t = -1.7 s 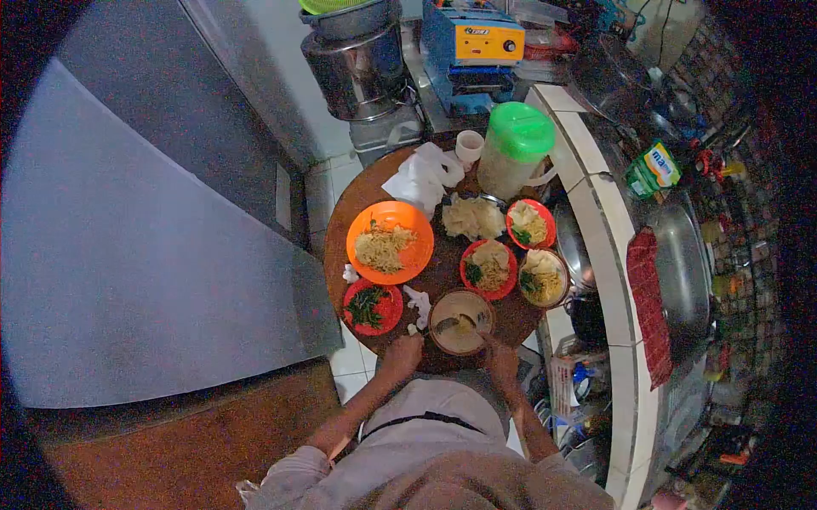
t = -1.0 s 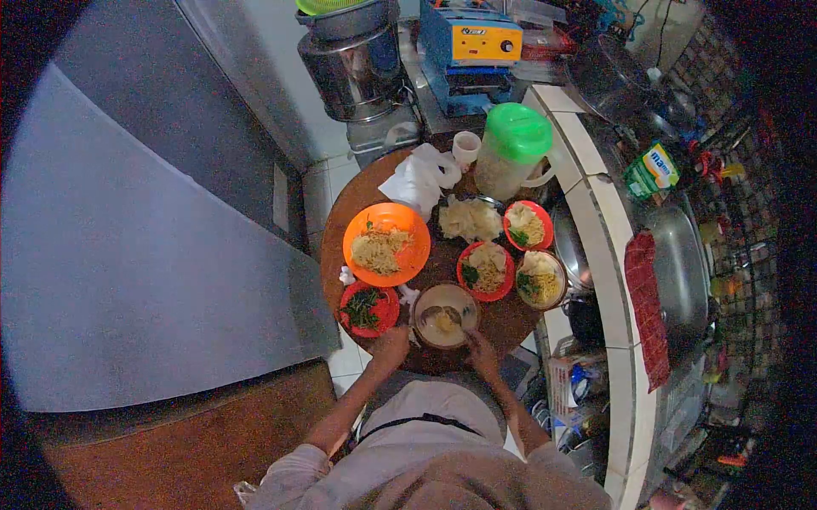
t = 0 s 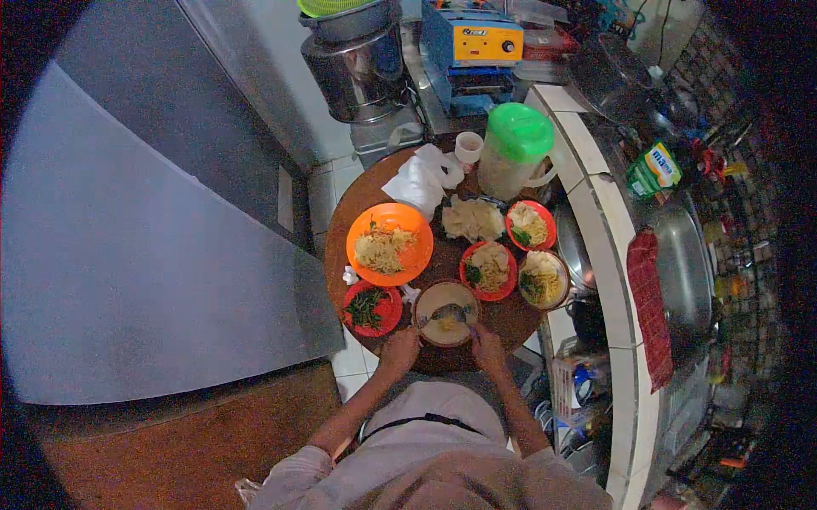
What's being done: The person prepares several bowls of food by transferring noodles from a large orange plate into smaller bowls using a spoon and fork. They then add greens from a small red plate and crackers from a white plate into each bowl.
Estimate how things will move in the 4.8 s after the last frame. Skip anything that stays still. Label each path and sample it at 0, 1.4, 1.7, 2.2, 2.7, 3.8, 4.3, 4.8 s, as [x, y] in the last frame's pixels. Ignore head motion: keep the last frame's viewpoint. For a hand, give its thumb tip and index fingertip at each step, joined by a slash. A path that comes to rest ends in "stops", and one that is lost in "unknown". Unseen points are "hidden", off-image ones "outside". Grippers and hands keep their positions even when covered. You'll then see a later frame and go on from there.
metal spoon: [465, 320] [464, 314] [464, 314] [463, 319] [465, 320] [510, 291] [505, 289] [511, 284]
metal fork: [437, 315] [434, 318] [432, 323] [433, 326] [432, 321] [445, 320] [457, 313] [456, 298]
left hand: [411, 340]/[420, 330] [409, 339]/[410, 335] [407, 341]/[410, 331] [411, 343]/[410, 336] [414, 341]/[415, 333] [429, 333]/[420, 330] [440, 331]/[430, 328] [451, 311]/[442, 316]
right hand: [474, 332]/[473, 322] [479, 334]/[478, 322] [480, 332]/[478, 322] [477, 334]/[476, 327] [479, 335]/[477, 326] [521, 304]/[521, 302] [515, 291]/[518, 287] [524, 283]/[528, 277]

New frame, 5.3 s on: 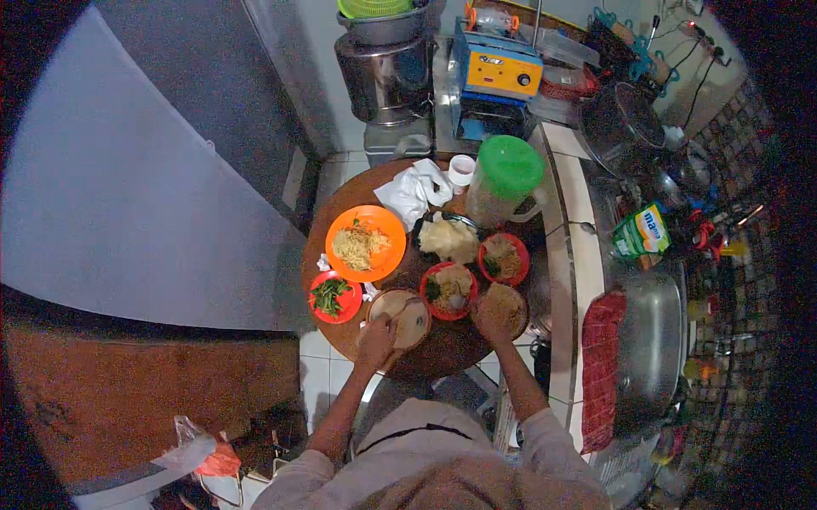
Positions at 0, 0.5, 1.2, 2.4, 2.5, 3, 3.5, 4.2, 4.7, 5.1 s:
metal spoon: [460, 303] [445, 304] [454, 292] [449, 285] [450, 286] [459, 301] [451, 312] [447, 311] [514, 324] [502, 332]
metal fork: [403, 307] [394, 335] [359, 303] [419, 290] [420, 292] [403, 305] [410, 305] [403, 309] [425, 309] [426, 315]
left hand: [396, 321]/[387, 326] [380, 344]/[368, 337] [343, 316]/[332, 318] [407, 302]/[404, 305] [410, 305]/[405, 307] [397, 316]/[389, 313] [403, 314]/[400, 307] [395, 314]/[390, 309] [414, 321]/[411, 313] [413, 326]/[409, 318]
right hand: [477, 304]/[481, 301] [454, 318]/[456, 309] [455, 300]/[459, 297] [459, 297]/[461, 292] [460, 298]/[458, 291] [472, 308]/[470, 301] [460, 321]/[455, 309] [460, 322]/[463, 317] [515, 337]/[520, 332] [508, 343]/[513, 339]

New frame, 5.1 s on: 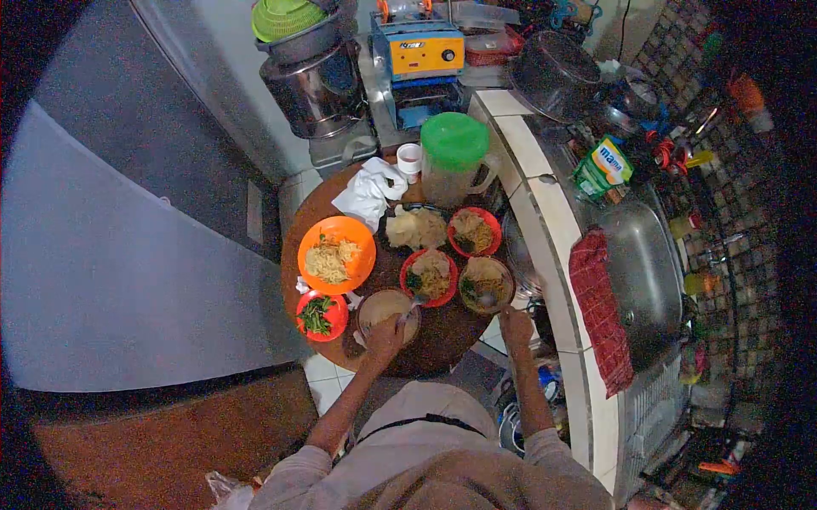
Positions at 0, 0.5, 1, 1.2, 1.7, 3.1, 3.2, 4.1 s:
metal spoon: [493, 303] [503, 299] [500, 301] [499, 302] [504, 300] [499, 304] [500, 305] [463, 289]
metal fork: [412, 307] [413, 315] [414, 318] [415, 318] [419, 318] [473, 298] [475, 299] [436, 290]
left hand: [403, 321]/[398, 315] [403, 328]/[396, 323] [405, 333]/[398, 328] [405, 333]/[401, 327] [410, 330]/[406, 327] [468, 310]/[461, 309] [470, 310]/[467, 306] [426, 312]/[425, 307]
right hand: [502, 311]/[506, 306] [514, 308]/[517, 303] [510, 307]/[512, 303] [509, 312]/[514, 308] [517, 312]/[516, 307] [511, 313]/[510, 309] [511, 313]/[513, 308] [475, 300]/[476, 292]

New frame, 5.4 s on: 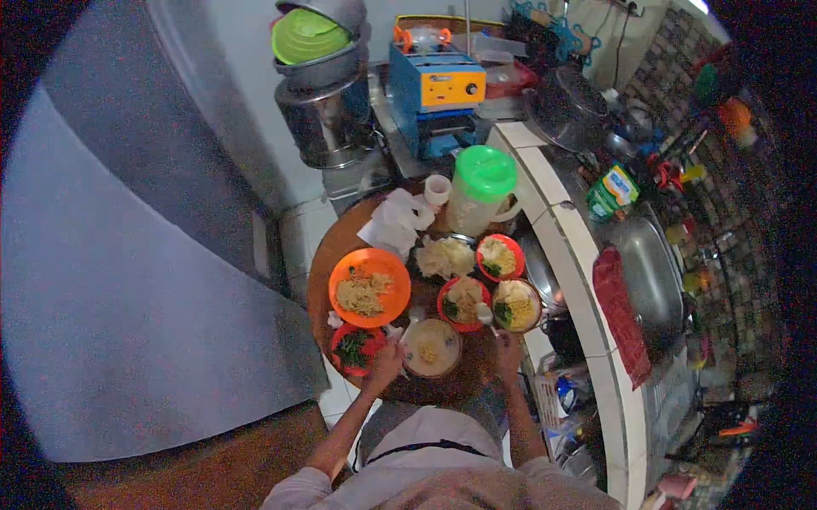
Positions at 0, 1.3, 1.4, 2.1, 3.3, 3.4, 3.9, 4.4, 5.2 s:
metal spoon: [488, 319] [533, 324] [534, 319] [529, 315] [532, 318] [534, 319] [537, 319] [530, 307] [527, 302]
metal fork: [412, 323] [507, 325] [508, 323] [504, 325] [503, 326] [499, 327] [499, 327] [503, 327] [496, 323]
left hand: [404, 342]/[403, 334] [501, 338]/[492, 339] [503, 337]/[494, 339] [498, 343]/[490, 341] [500, 337]/[494, 340] [496, 338]/[489, 342] [496, 339]/[487, 342] [500, 340]/[493, 343] [495, 337]/[489, 337]
right hand: [496, 334]/[498, 327] [545, 331]/[541, 327] [545, 327]/[540, 324] [540, 321]/[538, 318] [540, 328]/[532, 320] [543, 328]/[534, 320] [541, 325]/[535, 315] [534, 316]/[529, 304] [538, 315]/[530, 303]

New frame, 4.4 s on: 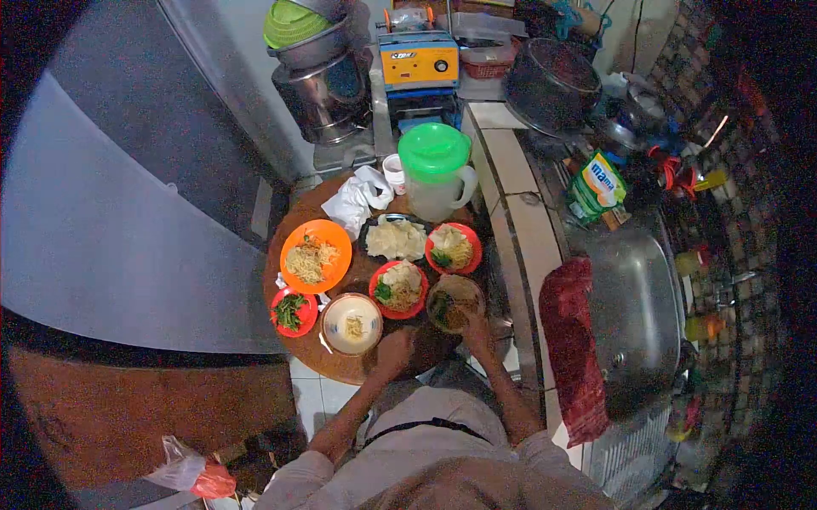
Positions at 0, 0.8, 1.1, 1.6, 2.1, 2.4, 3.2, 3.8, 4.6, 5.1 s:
metal spoon: [461, 309] [462, 303] [458, 308] [453, 306] [449, 308] [463, 314] [357, 292] [346, 315] [351, 325] [355, 334]
metal fork: [423, 323] [418, 317] [408, 314] [408, 314] [408, 319] [406, 320] [312, 314] [286, 312] [324, 310] [331, 314]
left hand: [413, 336]/[408, 338] [412, 331]/[408, 330] [400, 328]/[396, 329] [400, 329]/[396, 332] [401, 330]/[398, 331] [401, 329]/[396, 331] [312, 337]/[306, 330] [283, 323]/[287, 317] [304, 319]/[305, 321] [312, 326]/[313, 327]
right hand: [463, 320]/[461, 305] [472, 320]/[466, 305] [468, 323]/[460, 306] [465, 320]/[462, 309] [459, 319]/[458, 313] [473, 325]/[473, 318] [377, 306]/[378, 292] [353, 321]/[358, 311] [358, 337]/[361, 329] [362, 349]/[367, 347]

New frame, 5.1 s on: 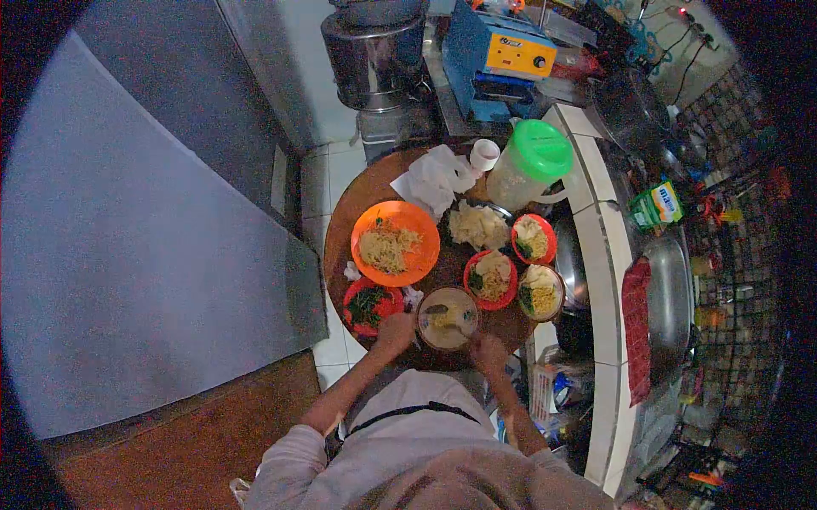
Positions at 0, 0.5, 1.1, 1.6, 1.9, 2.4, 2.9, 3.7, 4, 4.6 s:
metal spoon: [460, 329] [457, 329] [453, 332] [454, 330] [454, 331] [464, 322] [468, 288] [421, 247] [413, 252] [424, 243]
metal fork: [431, 310] [430, 315] [432, 310] [433, 307] [431, 317] [432, 305] [396, 292] [396, 283] stops
spoonful of noodles: hidden hidden hidden hidden hidden hidden hidden hidden [401, 246] [415, 231]
left hand: [411, 325]/[408, 325] [410, 324]/[407, 324] [419, 314]/[416, 313] [414, 315]/[411, 315] [413, 325]/[411, 325] [413, 316]/[411, 314] [386, 307]/[387, 301] [376, 300]/[377, 298] [382, 294]/[382, 291] [380, 298]/[378, 297]
right hand: [471, 344]/[473, 341] [462, 339]/[461, 333] [468, 348]/[475, 340] [469, 345]/[476, 338] [462, 342]/[466, 335] [477, 337]/[478, 329] [479, 309]/[482, 303] [429, 262]/[428, 245] [417, 257]/[417, 250] [434, 252]/[429, 246]

